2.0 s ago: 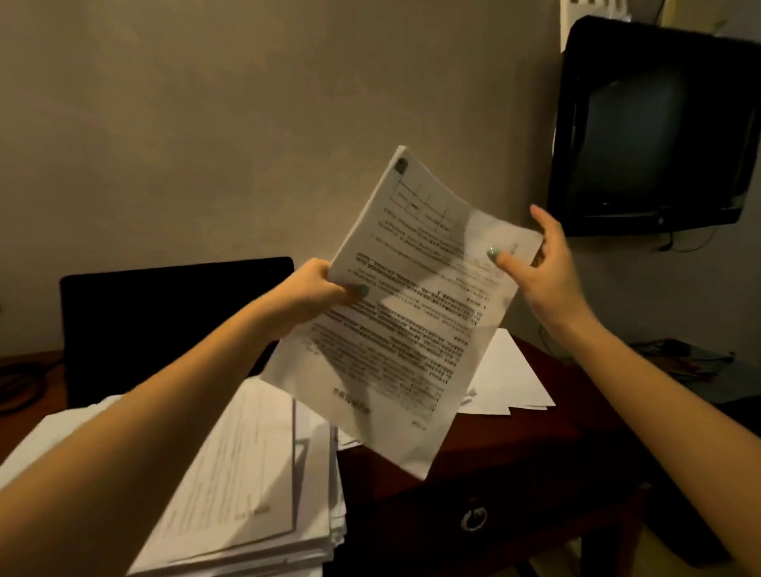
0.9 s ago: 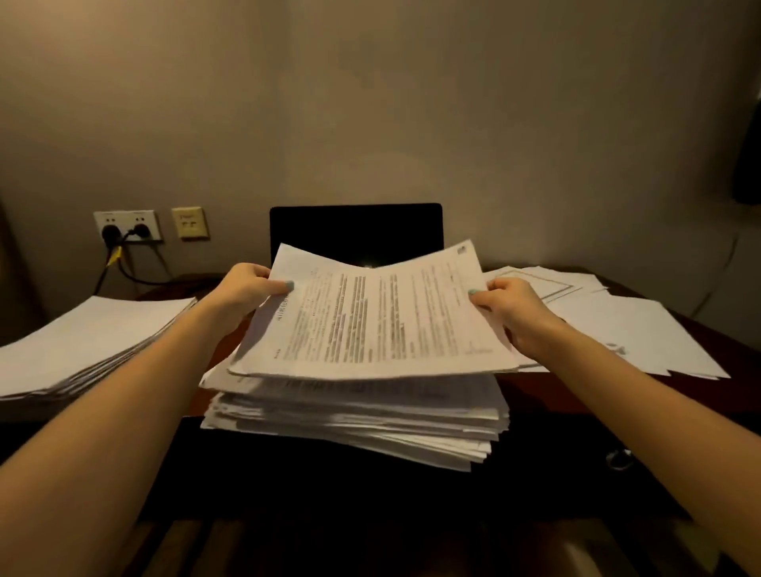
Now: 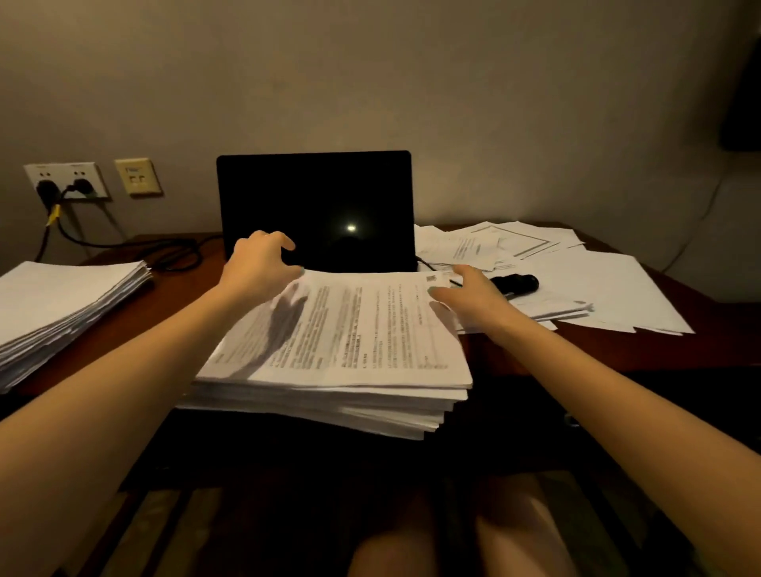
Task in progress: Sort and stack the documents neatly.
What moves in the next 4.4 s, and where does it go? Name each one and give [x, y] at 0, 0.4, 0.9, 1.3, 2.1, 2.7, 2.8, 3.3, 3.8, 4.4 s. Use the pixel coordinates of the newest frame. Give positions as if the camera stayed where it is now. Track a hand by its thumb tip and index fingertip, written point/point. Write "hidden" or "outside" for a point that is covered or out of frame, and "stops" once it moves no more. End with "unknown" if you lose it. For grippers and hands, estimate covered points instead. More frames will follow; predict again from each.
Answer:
printed text pages with QR code: [345, 327] [406, 328] stops
business license sheets: [517, 240] [517, 240] [517, 240] [512, 237] [581, 169] [658, 146] [631, 175] [570, 177] [532, 163] [521, 169]
thin curled table sheets: [458, 247] [458, 247] [458, 247] [445, 238] [481, 200] [491, 173] [490, 170] [472, 168] [459, 154] hidden
left hand: [298, 267]/[287, 239] [477, 239]/[473, 231] [491, 267]/[487, 256] [481, 242]/[474, 251] [464, 181]/[460, 196] [461, 139]/[469, 141] [466, 135]/[471, 141] [457, 128]/[465, 135] [469, 99]/[482, 107] [478, 171]/[479, 164]
right hand: [433, 283]/[450, 263] [570, 253]/[574, 249] [566, 241]/[578, 241] [532, 234]/[547, 241] [614, 164]/[616, 173] [759, 121]/[753, 110] [724, 144]/[719, 134] [637, 151]/[631, 140] [586, 135]/[580, 132] [571, 140]/[584, 136]

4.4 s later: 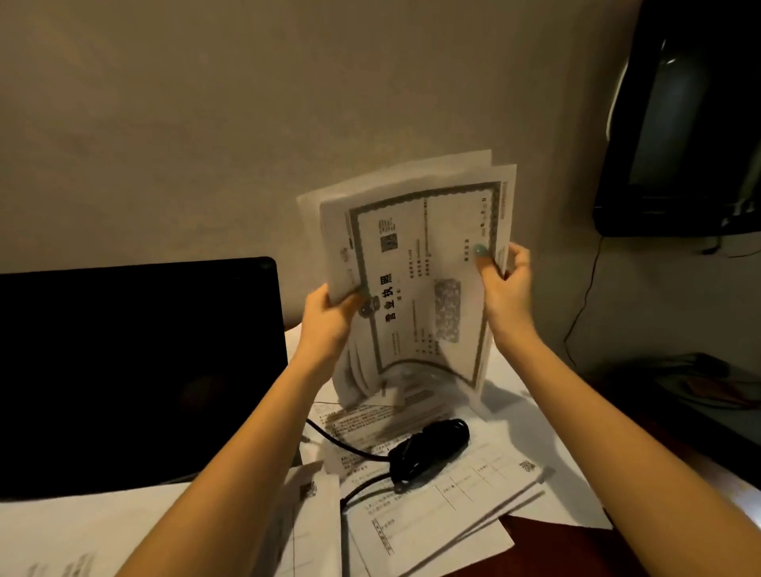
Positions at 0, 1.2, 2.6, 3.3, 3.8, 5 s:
business license sheets: [422, 285] [416, 293] [416, 319] [203, 399] [92, 531] [138, 553]
left hand: [367, 287]/[366, 281] [388, 352]/[388, 337] [246, 360]/[249, 323] outside outside [321, 431]/[320, 400]
right hand: [477, 248]/[490, 242] [460, 349]/[458, 341] [570, 314]/[580, 314] [331, 378]/[348, 341] [220, 506]/[260, 439] [432, 406]/[430, 392]

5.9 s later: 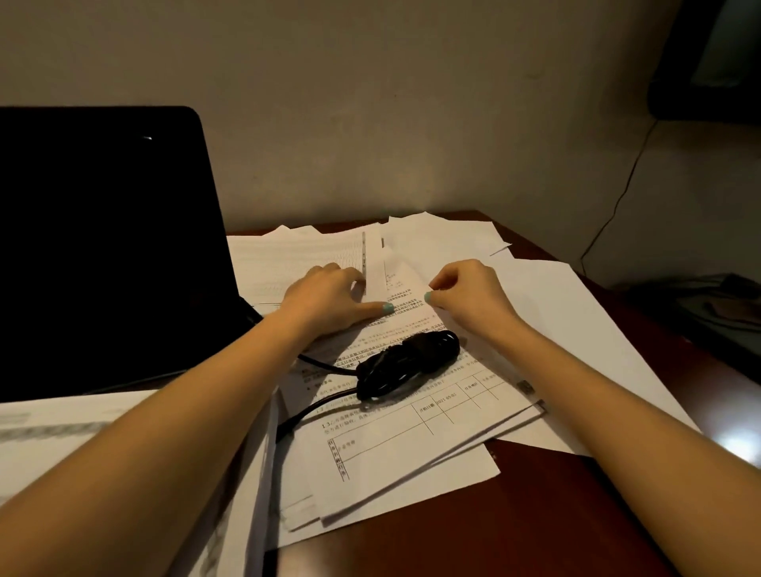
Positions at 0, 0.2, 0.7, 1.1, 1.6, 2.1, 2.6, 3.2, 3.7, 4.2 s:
spreadsheet pages: [303, 262] [308, 254] [311, 240] [361, 260] [415, 282] [438, 285] [410, 274] [425, 194] [357, 177] [389, 192]
contract page with small table and QR code: [404, 375] [404, 375] [440, 314] [490, 304] [502, 339] [518, 360] [517, 338] [490, 314] [467, 300] [477, 318]
left hand: [390, 302]/[363, 274] [391, 297]/[366, 277] [356, 272]/[350, 282] [438, 288]/[430, 310] [383, 296]/[346, 280] [361, 278]/[314, 263] [349, 284]/[295, 247] [357, 225]/[363, 233] [294, 200]/[302, 192] [324, 177]/[325, 182]
right hand: [427, 292]/[428, 288] [415, 295]/[423, 299] [469, 258]/[476, 275] [497, 252]/[494, 262] [472, 263]/[465, 256] [508, 276]/[504, 265] [486, 287]/[480, 267] [495, 213]/[504, 207] [475, 268]/[470, 242] [545, 173]/[518, 183]

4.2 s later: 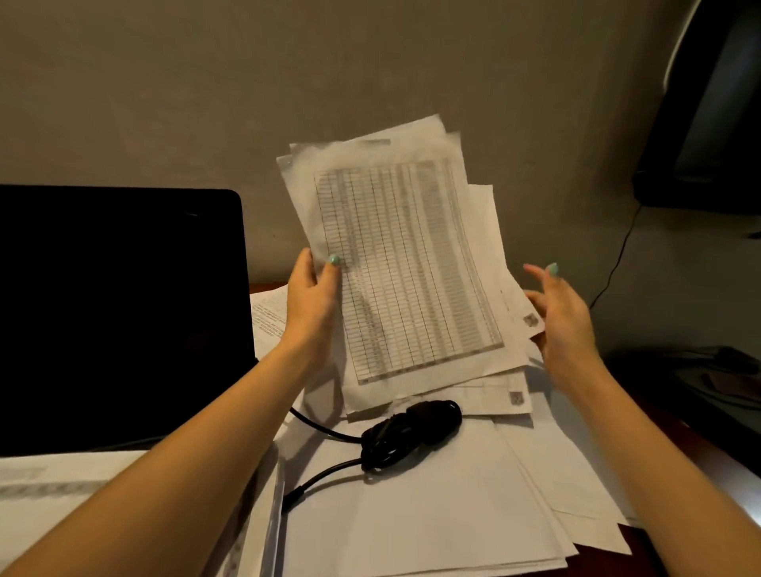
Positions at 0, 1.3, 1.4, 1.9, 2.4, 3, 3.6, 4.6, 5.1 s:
spreadsheet pages: [402, 268] [408, 223] [417, 213] [465, 225] [265, 313] [59, 521] [21, 528] stops
blank white sheets: [410, 488] [410, 488] [410, 488] [410, 488] [410, 488] [410, 488] [410, 488] [413, 437] [433, 391]
left hand: [343, 251]/[344, 255] [375, 283]/[381, 284] [385, 278]/[390, 279] [394, 256]/[400, 254] outside unknown
right hand: [543, 260]/[518, 265] [477, 314]/[472, 304] [498, 303]/[499, 291] [605, 290]/[592, 274] [435, 351]/[426, 327] [183, 564]/[219, 520] [453, 399]/[481, 388] [449, 348]/[460, 351] [503, 306]/[490, 305]

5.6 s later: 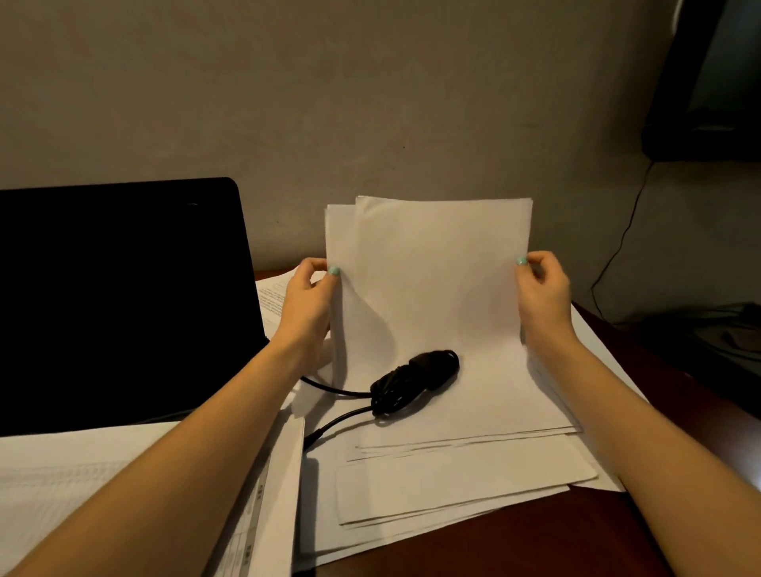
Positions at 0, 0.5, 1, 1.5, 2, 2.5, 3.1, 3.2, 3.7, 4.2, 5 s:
blank white sheets: [440, 321] [442, 298] [420, 228] [423, 214] [406, 184] [205, 329] [83, 544] [66, 567] stops
fanned blank white sheets: [458, 476] [458, 476] [458, 476] [458, 476] [458, 476] [458, 476] [458, 476] [458, 476] [458, 476] [435, 402] [433, 408]
left hand: [336, 265]/[340, 269] [384, 280]/[379, 268] [360, 243]/[364, 243] [379, 285]/[381, 285] [386, 268]/[382, 265] outside outside outside [348, 347]/[333, 337] [357, 325]/[338, 333] [360, 331]/[323, 313]
right hand: [517, 259]/[513, 263] [502, 253]/[508, 259] [486, 257]/[484, 263] [471, 290]/[472, 274] [519, 256]/[521, 247] [389, 346]/[375, 317] [204, 502]/[226, 417] [219, 479]/[252, 389] [477, 343]/[502, 327] [450, 323]/[463, 322] [441, 333]/[435, 317]

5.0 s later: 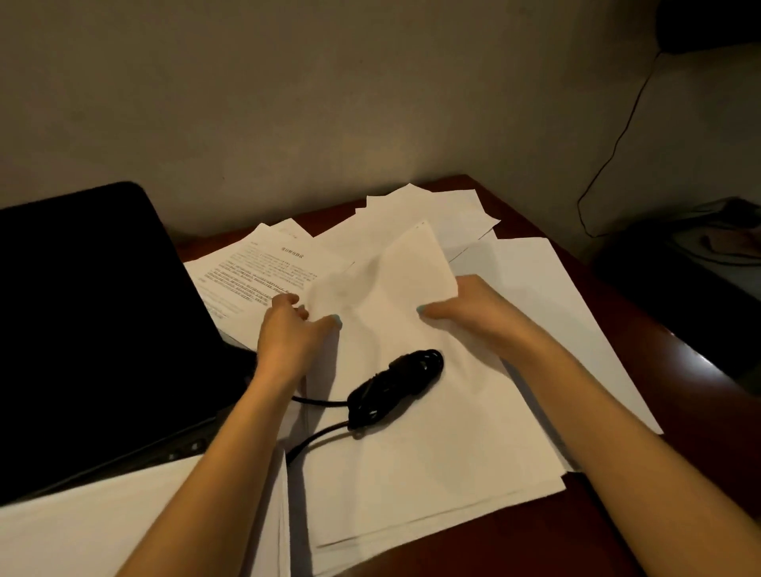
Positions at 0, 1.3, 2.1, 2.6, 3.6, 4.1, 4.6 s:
fanned blank white sheets: [416, 387] [521, 258] [463, 239] [460, 272] [478, 272] [495, 240] [477, 250]
coiled black power cable: [394, 387] [394, 387] [391, 352] [392, 430] [427, 309] stops
left hand: [335, 312]/[293, 292] [346, 279]/[334, 282] [363, 313]/[349, 321] [380, 461]/[378, 441] [371, 263]/[370, 262] [517, 328]/[515, 338] [392, 231]/[361, 233]
right hand: [420, 312]/[413, 291] [559, 212]/[552, 211] [373, 338]/[381, 349] [428, 270]/[445, 264] [531, 265]/[538, 264] [553, 251]/[552, 255] [535, 230]/[534, 226]

